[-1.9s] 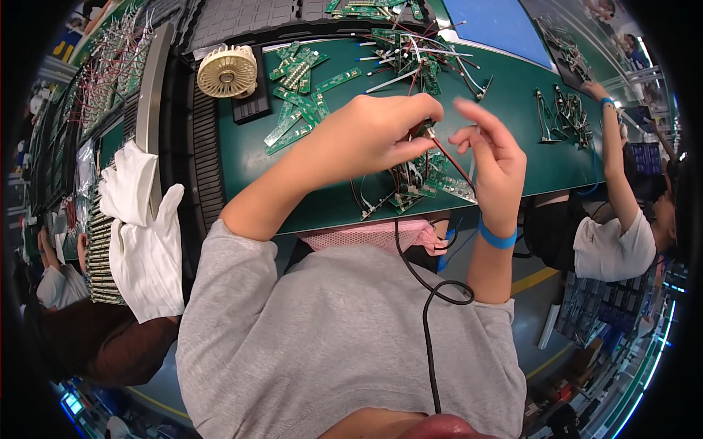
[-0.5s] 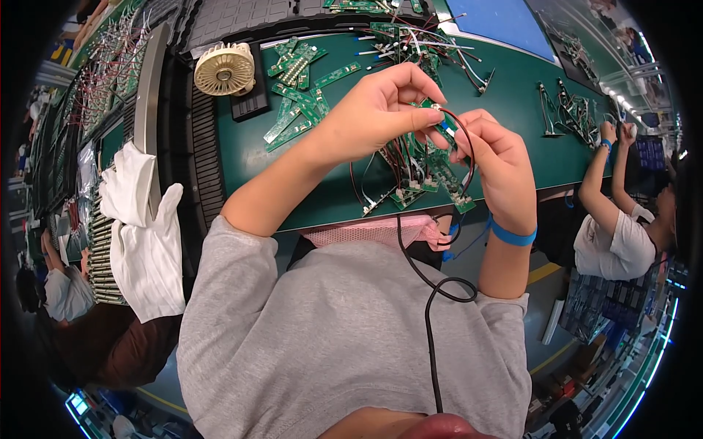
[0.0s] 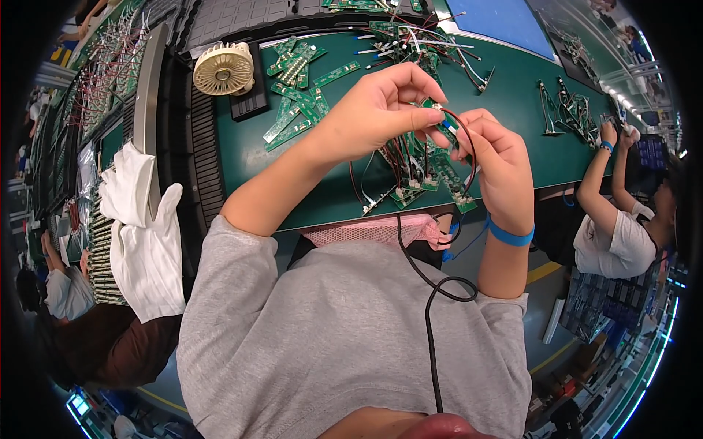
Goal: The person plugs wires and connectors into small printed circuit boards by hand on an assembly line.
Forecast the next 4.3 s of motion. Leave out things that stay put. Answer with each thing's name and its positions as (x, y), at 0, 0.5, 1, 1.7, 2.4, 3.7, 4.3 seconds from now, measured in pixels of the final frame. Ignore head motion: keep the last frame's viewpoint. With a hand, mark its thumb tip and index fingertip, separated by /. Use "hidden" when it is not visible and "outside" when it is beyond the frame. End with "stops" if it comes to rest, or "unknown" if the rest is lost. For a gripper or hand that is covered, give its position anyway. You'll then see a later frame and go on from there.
green circuit board with red-black wire and ribbon cable: (454, 185) (453, 184) (452, 184) (449, 183) (450, 185) (445, 203) (441, 206)
left hand: (440, 115)/(441, 101) (439, 112)/(441, 98) (439, 112)/(440, 96) (439, 112)/(440, 96) (439, 112)/(442, 97) (434, 130)/(436, 104) (430, 137)/(446, 97)
right hand: (464, 132)/(454, 144) (465, 129)/(456, 144) (465, 128)/(459, 144) (464, 128)/(456, 142) (456, 131)/(456, 136) (454, 139)/(460, 135) (453, 142)/(463, 144)

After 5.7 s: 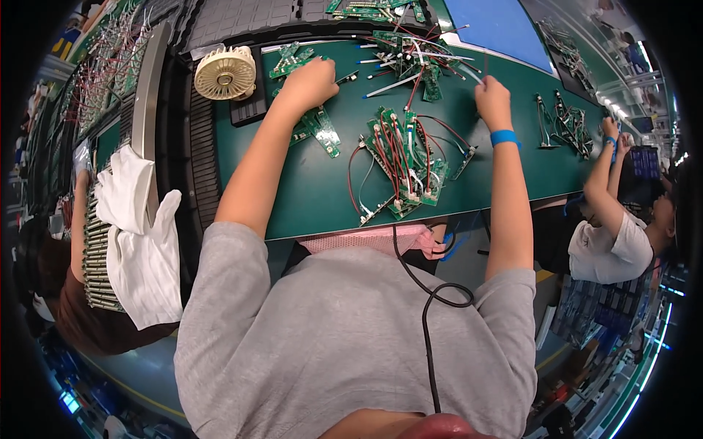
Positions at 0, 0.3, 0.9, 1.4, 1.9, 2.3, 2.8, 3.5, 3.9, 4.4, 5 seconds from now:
narrow green circuit board: (342, 80) (366, 72) (459, 140) (464, 136) (466, 165) (454, 168) (453, 171) (444, 172) (437, 159) (443, 178) (448, 155)
green circuit board with red-black wire and ribbon cable: (481, 101) (488, 140) (458, 177) (455, 181) (466, 187) (465, 197) (452, 208) (448, 200) (459, 203) (460, 204) (468, 202)
left hand: (329, 85)/(324, 78) (364, 69)/(361, 63) (435, 154)/(454, 121) (426, 152)/(467, 119) (440, 183)/(474, 138) (448, 177)/(474, 141) (437, 187)/(440, 163) (440, 183)/(427, 165) (446, 170)/(440, 149) (452, 186)/(452, 167) (440, 144)/(445, 129)
right hand: (480, 84)/(482, 81) (514, 104)/(503, 96) (477, 148)/(460, 148) (476, 147)/(469, 166) (486, 151)/(484, 172) (480, 165)/(481, 184) (460, 172)/(461, 185) (454, 162)/(459, 171) (478, 168)/(470, 165) (497, 149)/(486, 135) (467, 160)/(460, 165)

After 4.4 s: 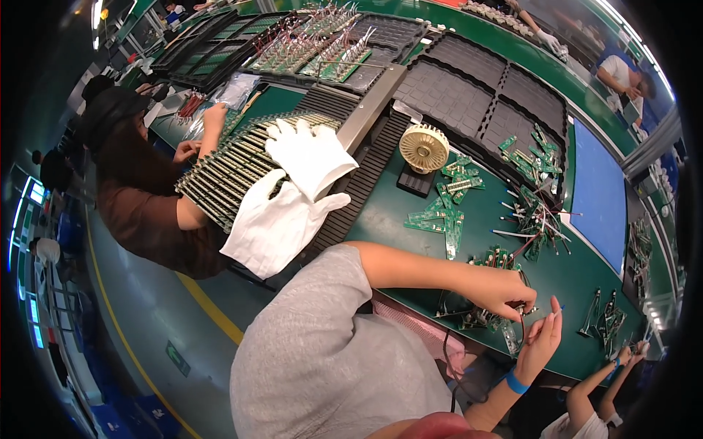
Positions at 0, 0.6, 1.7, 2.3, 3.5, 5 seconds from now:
narrow green circuit board: (521, 309) (523, 296) (520, 295) (520, 291) hidden hidden
narrow green circuit board: hidden hidden hidden hidden (467, 174) (534, 215)
green circuit board with red-black wire and ribbon cable: hidden hidden hidden hidden (545, 218) (580, 266)
left hand: (514, 322)/(522, 310) (526, 289)/(533, 281) unknown
right hand: (553, 314)/(551, 301) (533, 310)/(526, 311) (525, 307)/(517, 313) (521, 303)/(513, 312) (557, 209)/(557, 205) (629, 238)/(626, 215)

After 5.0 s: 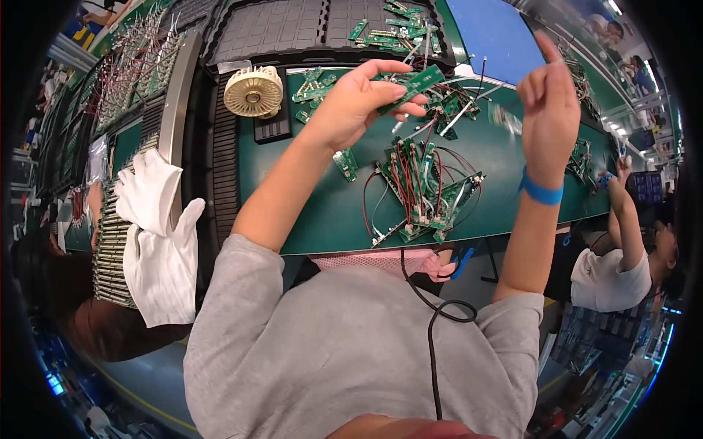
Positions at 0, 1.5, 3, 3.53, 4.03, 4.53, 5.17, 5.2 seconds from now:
narrow green circuit board: (412, 88) (452, 116) (462, 120) (434, 123) (425, 124) (429, 125) (431, 136) (433, 136)
green circuit board with red-black wire and ribbon cable: (505, 119) (462, 185) (465, 189) (464, 190) (463, 191) (457, 206) (451, 194) (451, 194)
left hand: (401, 87)/(409, 77) (424, 138)/(443, 123) (435, 162)/(457, 143) (424, 140)/(432, 115) (430, 139)/(427, 114) (431, 140)/(425, 113) (435, 134)/(432, 119) (435, 133)/(433, 119)
right hand: (556, 64)/(538, 38) (479, 122)/(465, 132) (479, 127)/(464, 142) (442, 142)/(444, 138) (483, 155)/(488, 171) (482, 157)/(480, 164) (467, 155)/(461, 160) (462, 157)/(457, 163)

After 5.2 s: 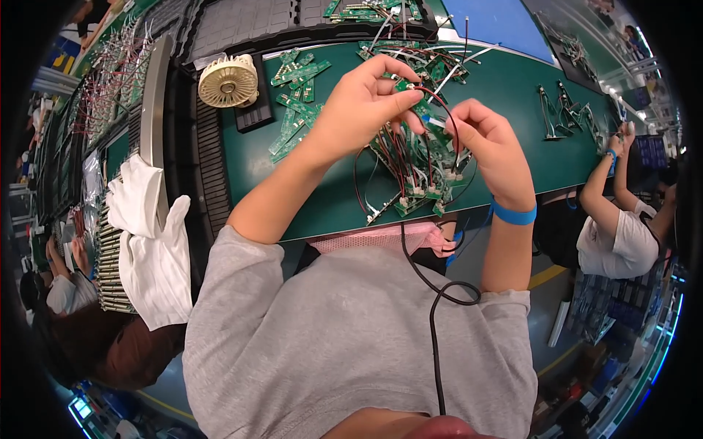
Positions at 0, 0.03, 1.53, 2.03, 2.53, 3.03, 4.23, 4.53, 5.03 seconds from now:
narrow green circuit board: (415, 101) (418, 101) (430, 110) (423, 115) hidden hidden hidden hidden hidden
narrow green circuit board: hidden hidden (315, 71) (315, 71) (316, 70) (316, 69) (373, 69) (379, 71) (428, 80)
green circuit board with red-black wire and ribbon cable: hidden hidden hidden hidden hidden (429, 79) (443, 129) (437, 124) (452, 121)
left hand: (419, 99)/(415, 83) (419, 97)/(416, 83) (423, 101)/(424, 88) (425, 113)/(418, 95) (344, 104)/(340, 87) (314, 78)/(309, 66) (396, 71)/(399, 65) (389, 68)/(391, 50) (412, 101)/(422, 76)
right hand: (457, 118)/(451, 124) (452, 121)/(447, 127) (457, 117)/(456, 126) (446, 125)/(447, 133) (466, 96)/(466, 90) (449, 74)/(445, 67) (449, 97)/(437, 97) (460, 87)/(439, 90) (466, 88)/(453, 81)

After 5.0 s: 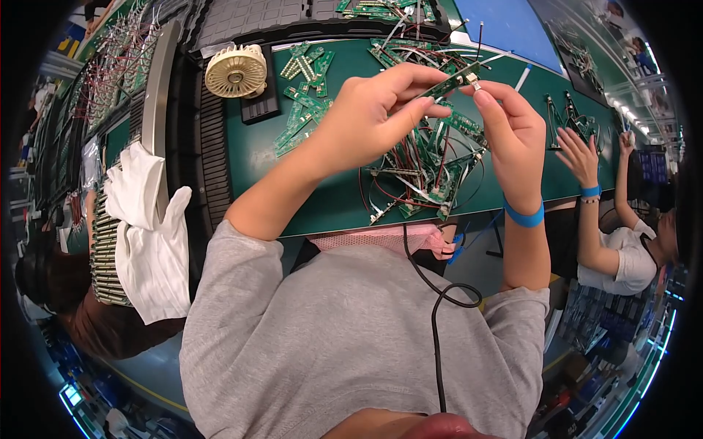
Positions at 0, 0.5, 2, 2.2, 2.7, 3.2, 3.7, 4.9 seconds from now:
narrow green circuit board: (448, 86) (468, 85) (438, 118) (438, 105) (446, 114) (455, 120) (433, 97) (431, 100)
green circuit board with red-black wire and ribbon cable: (465, 126) (460, 137) (443, 166) (441, 160) (442, 163) (458, 171) (456, 156) (456, 165)
left hand: (426, 104)/(437, 79) (431, 115)/(455, 90) (425, 120)/(420, 104) (418, 124)/(435, 92) (425, 127)/(425, 105) (428, 135)/(430, 111) (423, 106)/(421, 87) (431, 91)/(430, 79)
right hand: (481, 95)/(468, 87) (484, 101)/(476, 116) (443, 126)/(451, 139) (445, 121)/(449, 128) (452, 125)/(454, 130) (462, 124)/(458, 123) (467, 108)/(461, 112) (452, 107)/(448, 113)

